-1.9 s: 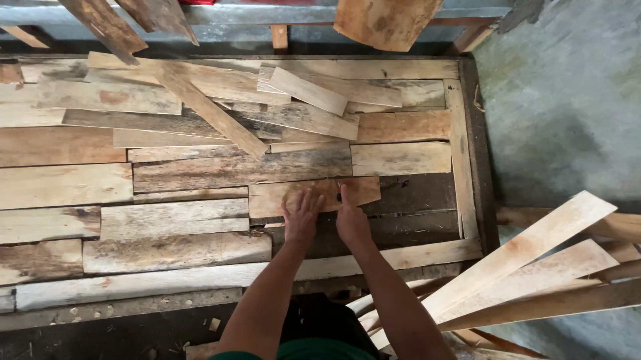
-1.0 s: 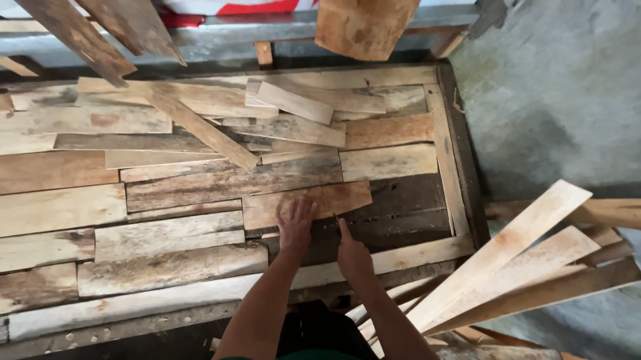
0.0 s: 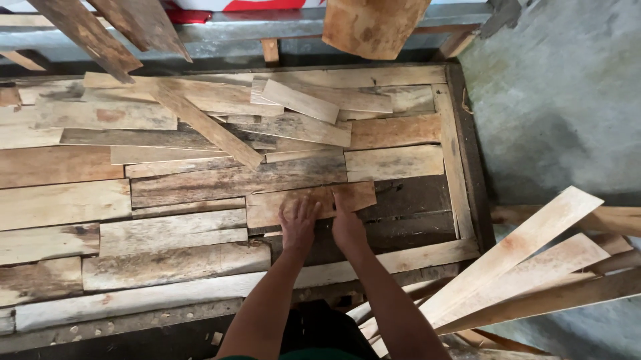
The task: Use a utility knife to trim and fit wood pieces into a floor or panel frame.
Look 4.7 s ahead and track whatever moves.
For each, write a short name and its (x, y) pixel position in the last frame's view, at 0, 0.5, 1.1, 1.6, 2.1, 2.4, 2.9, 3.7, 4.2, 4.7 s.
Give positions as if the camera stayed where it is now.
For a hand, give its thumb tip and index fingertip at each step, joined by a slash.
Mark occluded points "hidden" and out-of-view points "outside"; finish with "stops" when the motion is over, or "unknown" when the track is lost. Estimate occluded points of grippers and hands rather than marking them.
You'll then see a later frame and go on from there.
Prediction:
red utility knife: (334, 203) (344, 223) (336, 201) (340, 222) (379, 193) (376, 190) (380, 202) (353, 221) (330, 231) (312, 234)
orange-brown wood offcut: hidden hidden hidden hidden (354, 196) (350, 198) (349, 203) (321, 229) (299, 237) hidden
left hand: (308, 225)/(317, 202) (310, 226)/(319, 204) (309, 226)/(319, 202) (309, 226)/(318, 202) (309, 224)/(318, 203) (311, 223)/(318, 200) (312, 222)/(319, 200) (272, 218)/(274, 201) (274, 247)/(271, 234) (244, 268)/(239, 255)
right hand: (337, 216)/(340, 192) (345, 246)/(349, 220) (337, 213)/(342, 190) (339, 250)/(344, 221) (373, 197)/(378, 196) (365, 196)/(372, 202) (368, 203)/(374, 205) (345, 228)/(343, 225) (323, 237)/(323, 231) (307, 244)/(307, 240)

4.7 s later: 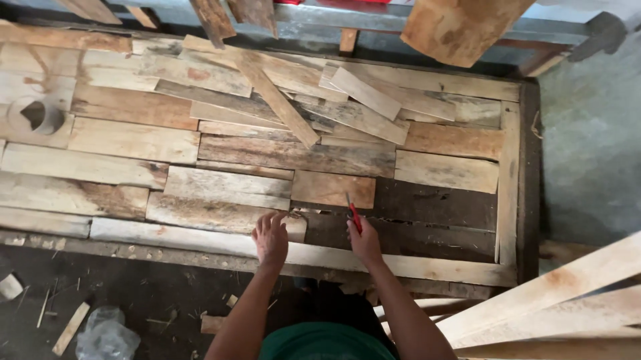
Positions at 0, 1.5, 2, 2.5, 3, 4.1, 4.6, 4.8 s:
red utility knife: (355, 215) (278, 233) (276, 233) (276, 233) (277, 239) (284, 235) (282, 228) (281, 228)
left hand: (285, 227)/(284, 214) (271, 242)/(276, 221) stops
right hand: (348, 222)/(349, 219) (276, 251)/(284, 224) (275, 249)/(284, 222) (274, 249)/(287, 224) (271, 258)/(285, 229) (282, 251)/(290, 227) (279, 242)/(289, 216) (278, 242)/(290, 217)

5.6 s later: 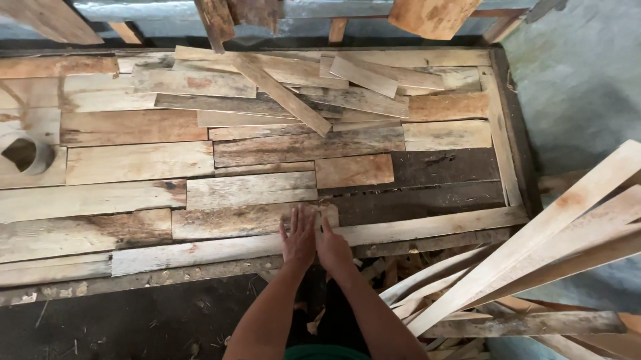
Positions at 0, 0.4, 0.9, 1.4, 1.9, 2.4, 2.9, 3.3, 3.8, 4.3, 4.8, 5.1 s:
red utility knife: (322, 226) (324, 235) (328, 236) (324, 215) (320, 217) (324, 238) (341, 209) (341, 201) (341, 198) (319, 201) (347, 206) (362, 206)
small pale wood offcut: hidden hidden hidden hidden hidden hidden (326, 213) (325, 213) (325, 212) (328, 215) (331, 217) (344, 213)
right hand: (321, 238)/(327, 212) (327, 250)/(329, 225) (330, 246)/(330, 224) (324, 227)/(327, 203) (318, 232)/(325, 206) (324, 251)/(328, 226) (337, 221)/(344, 221) (335, 215)/(342, 213) (334, 211)/(340, 210) (318, 214)/(325, 213) (334, 220)/(343, 218) (350, 216)/(360, 211)

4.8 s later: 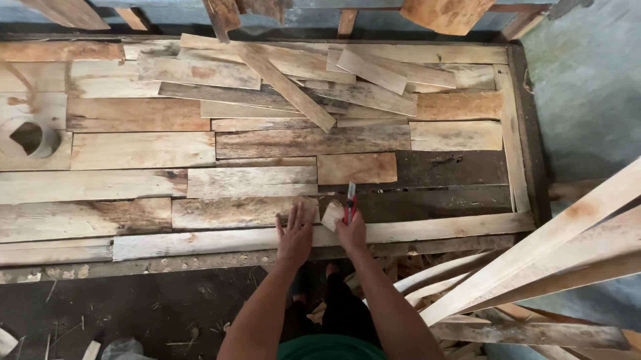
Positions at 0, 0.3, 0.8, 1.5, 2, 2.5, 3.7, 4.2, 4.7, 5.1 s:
red utility knife: (350, 205) (365, 205) (348, 186) (351, 189) (329, 196) (318, 193) (324, 200) (326, 200) (330, 198) (320, 192)
small pale wood offcut: (333, 215) (346, 212) (337, 191) hidden hidden hidden hidden hidden hidden hidden
right hand: (335, 219)/(345, 216) (352, 215)/(362, 211) (345, 192)/(350, 184) (351, 195)/(354, 184) (327, 201)/(334, 196) (322, 202)/(325, 193) (317, 207)/(326, 205) (321, 208)/(328, 205) (326, 204)/(330, 198) (322, 199)/(325, 194)

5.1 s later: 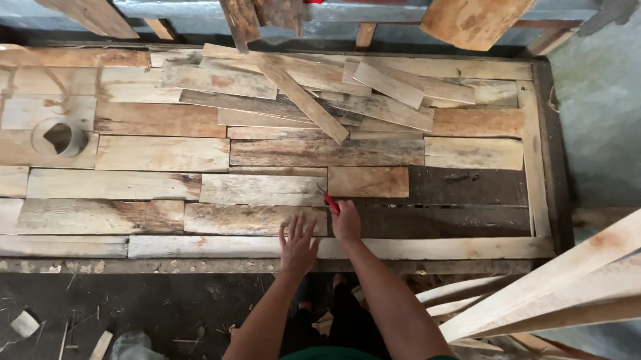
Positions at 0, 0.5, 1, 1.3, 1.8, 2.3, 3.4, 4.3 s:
red utility knife: (330, 202) (344, 200) (369, 196) (373, 179) (366, 115) (335, 85) (337, 87) (367, 105)
long narrow tan wood strip: (302, 100) (302, 100) (302, 100) (302, 100) (302, 100) (303, 97) (287, 107) (299, 112)
long wide light-tan wood plank: (295, 73) (295, 73) (295, 73) (295, 73) (295, 73) (301, 71) (268, 68) (268, 132)
left hand: (318, 241)/(314, 218) (321, 242)/(314, 219) (328, 221)/(316, 206) (331, 199)/(317, 188) (321, 142)/(311, 135) (320, 113)/(312, 119) (307, 118)/(305, 127) (276, 132)/(282, 140)
right hand: (330, 209)/(335, 205) (348, 207)/(350, 197) (366, 199)/(372, 200) (367, 180)/(371, 182) (361, 118)/(366, 115) (340, 93)/(337, 75) (345, 92)/(345, 78) (359, 104)/(364, 106)

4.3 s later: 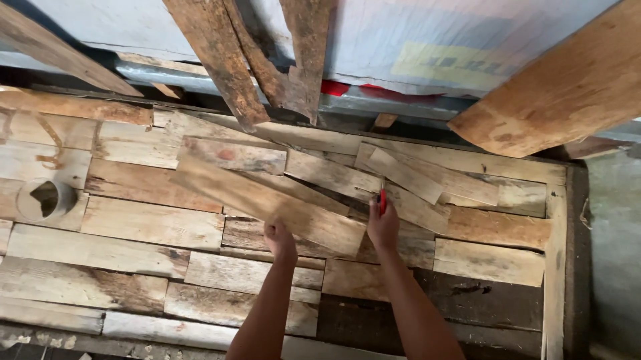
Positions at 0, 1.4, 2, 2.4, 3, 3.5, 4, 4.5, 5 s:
red utility knife: (382, 201) (341, 228) (339, 249) (326, 206) (319, 213) (311, 231) (315, 199) (318, 185) (339, 186)
long wide light-tan wood plank: (270, 205) (249, 205) (239, 219) (236, 225) (234, 234) (239, 244) (235, 243) (231, 235) (237, 202)
pale wood plank with reddish spot: (232, 156) (251, 174) (237, 195) (235, 201) (228, 206) (217, 203) (206, 203) (197, 194) (208, 177)
short plain beige wood plank: (263, 203) (263, 203) (263, 203) (280, 193) (278, 192) (264, 227) (256, 234) (255, 230) hidden
dark grey weathered wood plank: (266, 189) (266, 189) (266, 189) (266, 189) (266, 189) (266, 189) (262, 182) (259, 158) (268, 179)
left hand: (277, 216)/(283, 223) (276, 224)/(277, 218) (273, 217)/(273, 216) (275, 230)/(266, 230) (274, 234)/(267, 231) (271, 236)/(264, 233) (265, 241)/(260, 236) (266, 233)/(261, 228) (273, 207)/(287, 213)
right hand: (373, 201)/(379, 200) (337, 235)/(353, 207) (339, 255)/(334, 233) (326, 216)/(334, 198) (320, 224)/(324, 203) (306, 240)/(308, 219) (314, 213)/(320, 191) (323, 191)/(325, 182) (342, 195)/(344, 179)

